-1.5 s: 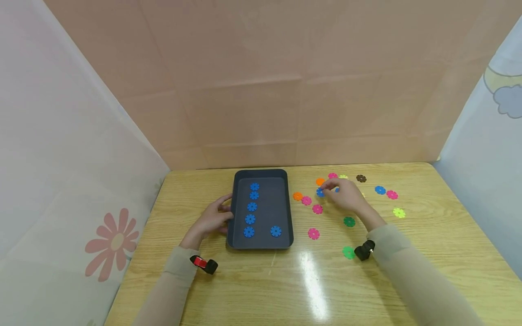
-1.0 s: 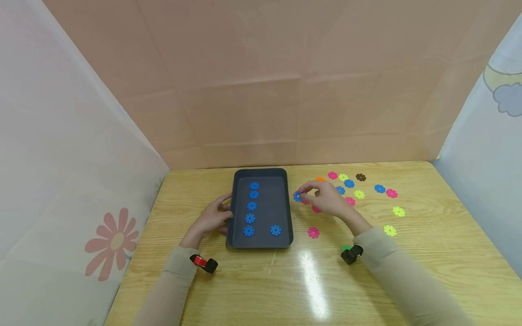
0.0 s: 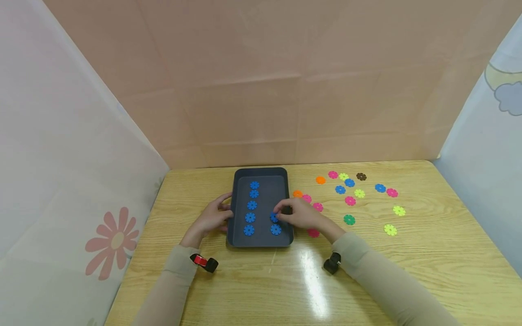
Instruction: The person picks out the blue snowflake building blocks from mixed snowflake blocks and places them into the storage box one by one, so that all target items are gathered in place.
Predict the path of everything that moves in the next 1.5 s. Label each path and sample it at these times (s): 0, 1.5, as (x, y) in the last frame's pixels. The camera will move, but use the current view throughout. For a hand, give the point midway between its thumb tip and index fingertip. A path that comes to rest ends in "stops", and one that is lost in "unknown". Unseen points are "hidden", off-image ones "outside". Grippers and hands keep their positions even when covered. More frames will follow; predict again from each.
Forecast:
right hand: (279, 218) (308, 195)

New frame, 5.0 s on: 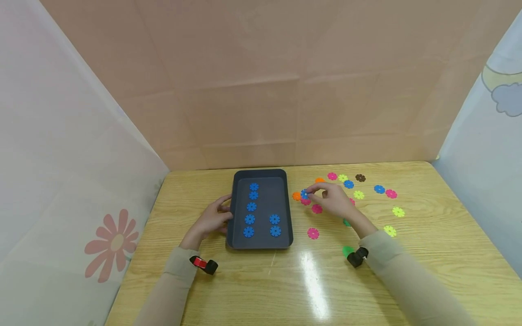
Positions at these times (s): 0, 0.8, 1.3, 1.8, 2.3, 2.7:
blue snowflake block: (305, 194) (276, 203) (272, 207) stops
right hand: (312, 197) (284, 205) (277, 208) (277, 208) (283, 202) (300, 193)

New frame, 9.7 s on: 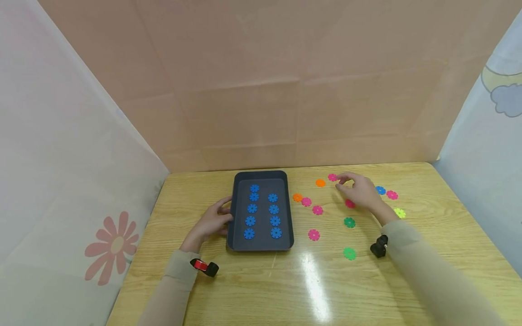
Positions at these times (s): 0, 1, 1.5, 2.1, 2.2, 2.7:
blue snowflake block: (381, 190) (380, 188) (381, 189) (378, 190) (377, 190) (363, 181)
right hand: (342, 183) (388, 187) (388, 191) (387, 188) (386, 188) (371, 181)

